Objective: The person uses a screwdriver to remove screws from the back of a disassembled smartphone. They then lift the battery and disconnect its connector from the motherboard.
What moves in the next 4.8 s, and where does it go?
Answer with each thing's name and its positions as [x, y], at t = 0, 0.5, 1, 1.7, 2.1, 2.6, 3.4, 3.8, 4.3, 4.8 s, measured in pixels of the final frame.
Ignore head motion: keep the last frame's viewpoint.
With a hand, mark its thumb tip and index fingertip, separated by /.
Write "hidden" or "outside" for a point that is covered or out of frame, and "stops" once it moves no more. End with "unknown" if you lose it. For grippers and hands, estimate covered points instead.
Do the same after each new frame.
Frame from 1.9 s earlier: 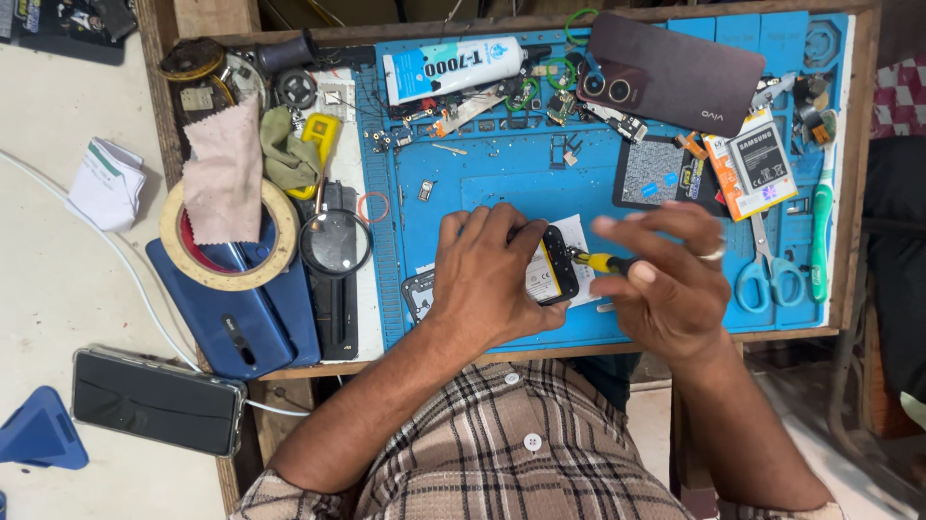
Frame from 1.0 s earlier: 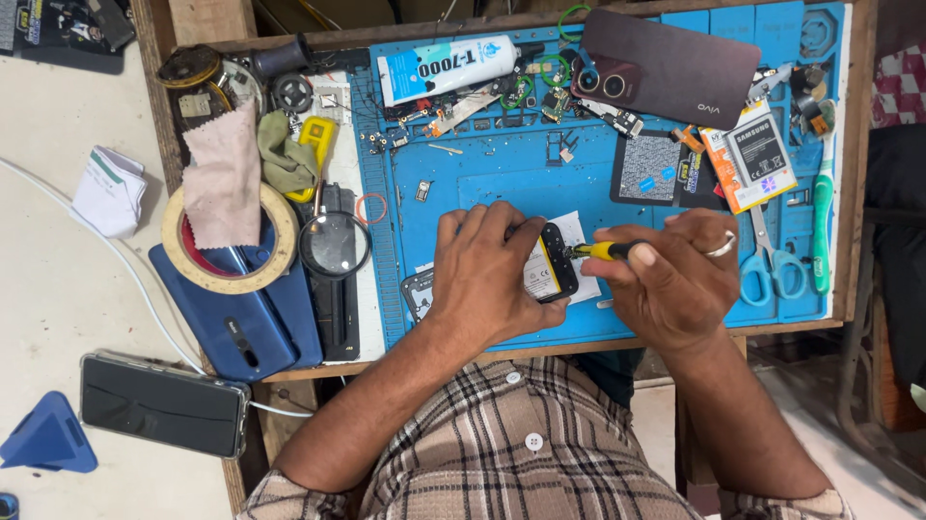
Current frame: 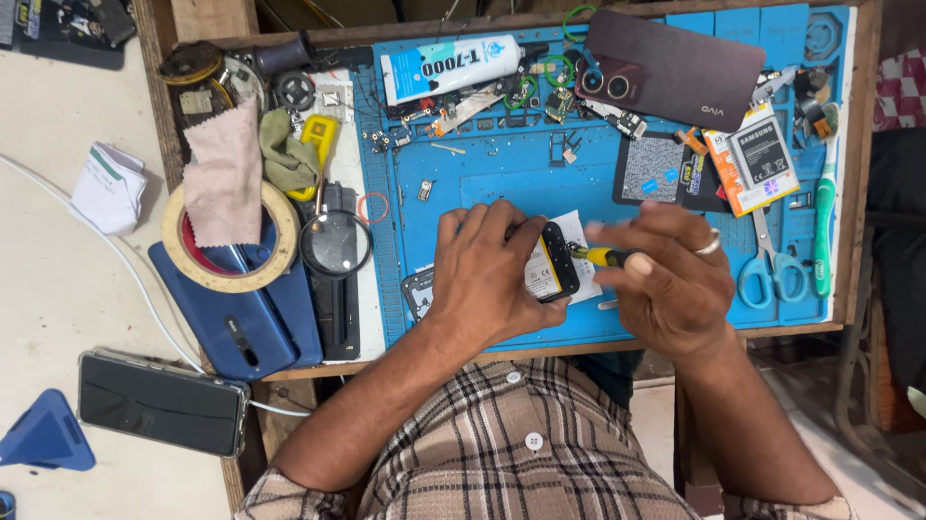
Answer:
yellow and black screwdriver: [605, 257] [678, 237] [724, 233] [693, 241] [644, 245] [636, 245] [604, 259] [603, 265] [610, 266] [604, 261]
left hand: [559, 305]/[541, 223] [557, 308]/[537, 220] [565, 306]/[565, 227] [562, 316]/[537, 212] [568, 311]/[543, 219] [565, 303]/[541, 227] [565, 303]/[539, 242] stops
right hand: [588, 269]/[633, 240] [670, 254]/[739, 219] [727, 234]/[797, 230] [681, 249]/[768, 236] [631, 258]/[710, 241] [623, 256]/[699, 245] [594, 282]/[640, 249] [586, 286]/[639, 272] [595, 283]/[648, 276] [582, 280]/[636, 271]

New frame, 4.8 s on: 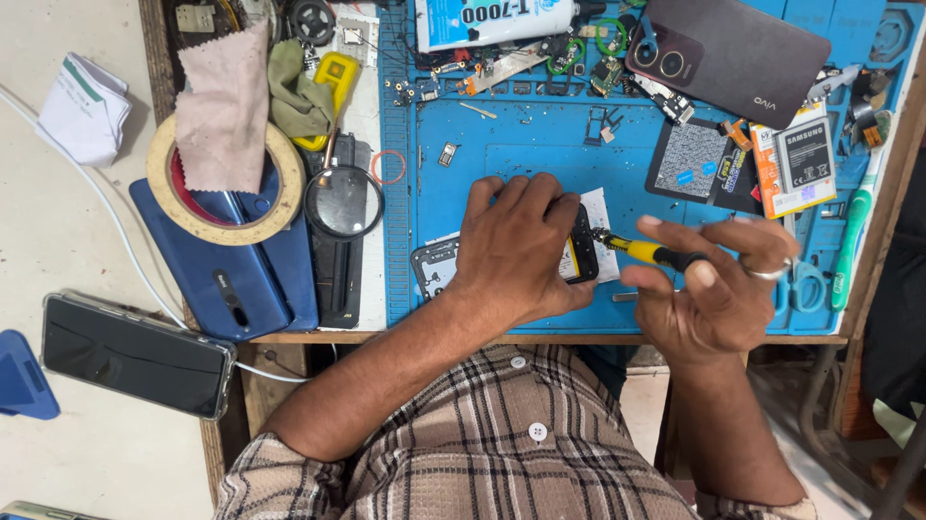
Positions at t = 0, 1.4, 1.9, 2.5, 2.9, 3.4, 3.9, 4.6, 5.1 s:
opened black smartphone with exposed battery: [505, 257] [514, 252] [523, 259] [512, 265] [497, 266] [517, 295] [462, 246] [459, 259] [504, 240]
yellow and black screwdriver: [645, 251] [763, 240] [770, 243] [683, 256] [696, 216] [671, 242] stops
small black SIM tray: [593, 126] [593, 126] [593, 126] [593, 126] [593, 126] [593, 126] [593, 126] [591, 153] [603, 176]
left hand: [589, 286]/[566, 215] [613, 294]/[571, 197] [596, 205]/[587, 200] [465, 352]/[435, 223] [438, 334]/[421, 242] [466, 372]/[461, 258] [469, 266]/[485, 172] [410, 221]/[502, 197] [544, 280]/[484, 154]
right hand: [617, 269]/[689, 267] [731, 240]/[795, 231] [737, 246]/[846, 246] [666, 269]/[678, 204] [676, 231]/[686, 164] [551, 322]/[538, 229] [524, 326]/[558, 231] [582, 183]/[593, 156] [619, 174]/[629, 169]

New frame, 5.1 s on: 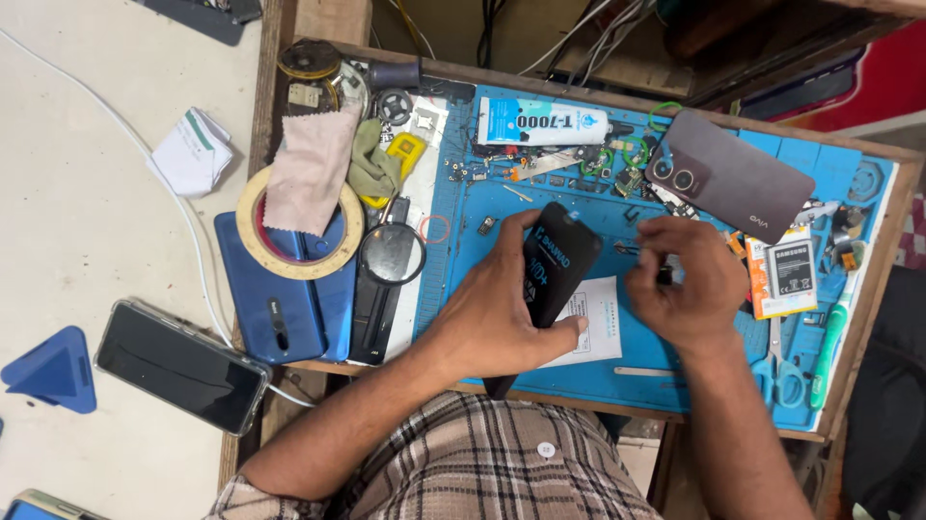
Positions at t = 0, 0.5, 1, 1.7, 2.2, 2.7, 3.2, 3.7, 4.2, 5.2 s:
opened black smartphone with exposed battery: [541, 289] [542, 292] [541, 277] [525, 283] [524, 277] [532, 289] [533, 299] [514, 311] [573, 317] [571, 305]
small black SIM tray: [627, 248] hidden hidden [636, 268] [631, 264] [630, 273] [603, 284] [652, 255] stops
small thin metal pry tool: [685, 380] [685, 380] [685, 380] [685, 380] [685, 380] [685, 380] [685, 380] [685, 380] [685, 380] [695, 362]
left hand: [574, 328]/[532, 215] [556, 303]/[623, 267] [534, 327]/[549, 226] [509, 275]/[577, 228] [537, 279]/[559, 238] [547, 267]/[534, 207] [542, 282]/[498, 180] [529, 295]/[538, 208] [596, 336]/[626, 228] [588, 340]/[595, 228]
right hand: [643, 248]/[652, 245] [698, 259]/[703, 255] [706, 271]/[719, 258] [639, 277]/[655, 255] [644, 273]/[652, 261] [644, 277]/[650, 267] [627, 283]/[622, 271] [738, 304]/[734, 283] [735, 380]/[744, 360] [683, 400]/[694, 391]

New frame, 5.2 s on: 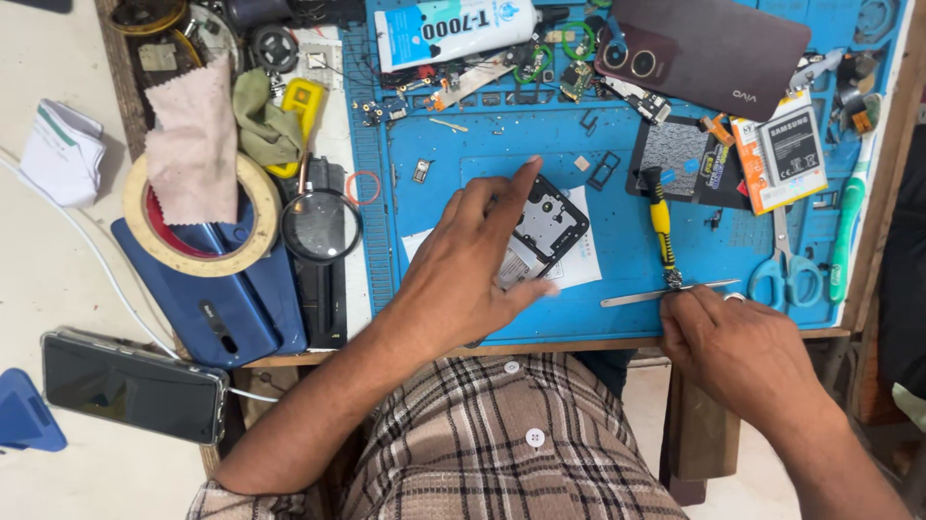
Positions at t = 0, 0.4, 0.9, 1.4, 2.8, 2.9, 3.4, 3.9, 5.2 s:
opened black smartphone with exposed battery: [518, 253] [509, 269] [500, 260] [549, 243] [516, 206] [513, 203] [501, 212] [508, 197] [519, 202]
small thin metal pry tool: [670, 291] [677, 281] hidden hidden [630, 214] [607, 214] [492, 242] [468, 249] [471, 257]
left hand: [546, 288]/[529, 158] [520, 256]/[532, 170] [500, 256]/[491, 166] [420, 209]/[493, 187] [477, 156]/[563, 160] [473, 154]/[558, 151] [456, 139]/[536, 168] [452, 131]/[534, 150] [462, 135]/[549, 159]
right hand: [671, 328]/[682, 317] [684, 280]/[694, 275] [538, 275]/[551, 255] [603, 261]/[599, 242] [638, 233]/[643, 237] [617, 246]/[620, 235] [501, 238]/[501, 226] [471, 255]/[471, 248] [485, 246]/[487, 247]

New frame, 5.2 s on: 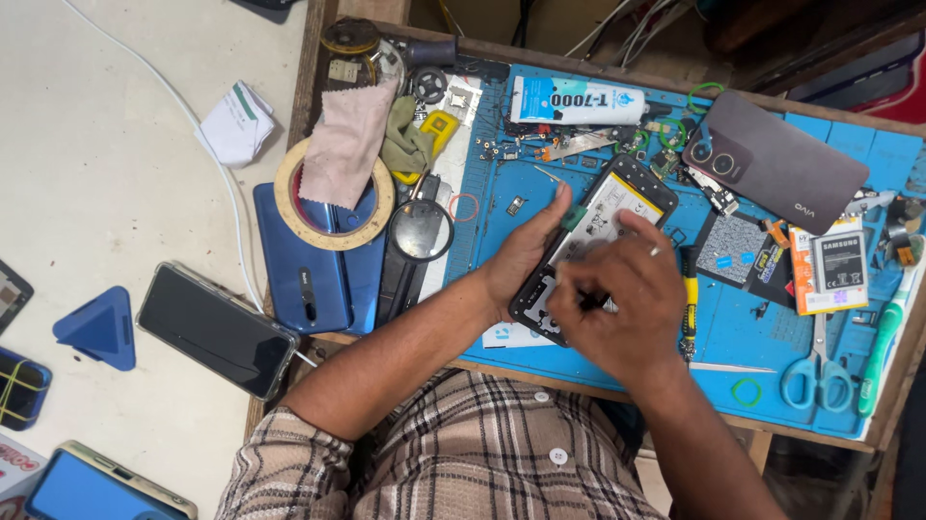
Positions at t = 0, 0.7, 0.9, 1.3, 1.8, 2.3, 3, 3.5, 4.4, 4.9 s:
small thin metal pry tool: [550, 280] [552, 276] hidden hidden hidden [522, 309] [520, 311] [521, 313] [526, 312] [528, 310]
left hand: [559, 186]/[626, 221] [561, 185]/[623, 218] [567, 186]/[629, 214] [566, 178]/[622, 207] [573, 182]/[624, 221] [570, 178]/[624, 214] [576, 183]/[623, 226] [577, 187]/[625, 224] stops
right hand: [568, 271]/[572, 270] [554, 285]/[561, 288] [558, 285]/[564, 287] [539, 297]/[546, 302] [553, 281]/[554, 279] [535, 314]/[523, 306] [530, 309]/[525, 300] [531, 315]/[524, 306] [530, 311]/[528, 306] [537, 302]/[539, 297]

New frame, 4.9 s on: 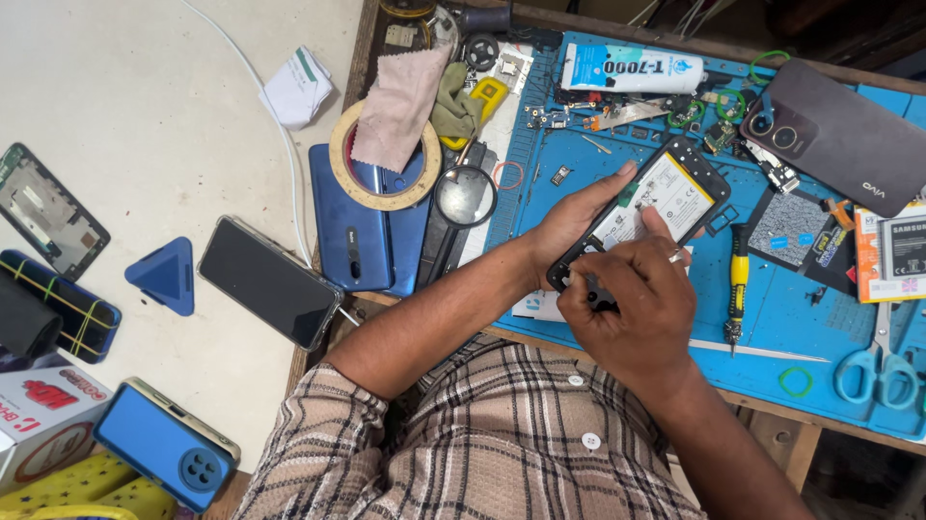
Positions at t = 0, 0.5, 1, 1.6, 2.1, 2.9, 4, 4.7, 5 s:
opened black smartphone with exposed battery: [638, 225] [631, 237] [626, 246] [621, 249] [623, 258] [621, 258] [613, 265] [647, 253] [651, 256]
small thin metal pry tool: [567, 279] [588, 251] [612, 226] [644, 209] [626, 231] [646, 216] [683, 194] [780, 237] [759, 234]
left hand: [627, 165]/[691, 200] [619, 175]/[670, 214] [614, 184]/[644, 239] [614, 189]/[666, 241] [624, 226]/[658, 261] [618, 238]/[660, 264] [614, 212]/[663, 267] [601, 165]/[707, 226] [606, 164]/[715, 232]
right hand: [577, 272]/[579, 265] [604, 249]/[608, 241] [617, 225]/[629, 218] [652, 210]/[657, 201] [641, 232]/[647, 221] [657, 218]/[667, 209] [695, 190]/[710, 181] [791, 235]/[801, 234] [771, 236]/[782, 235]

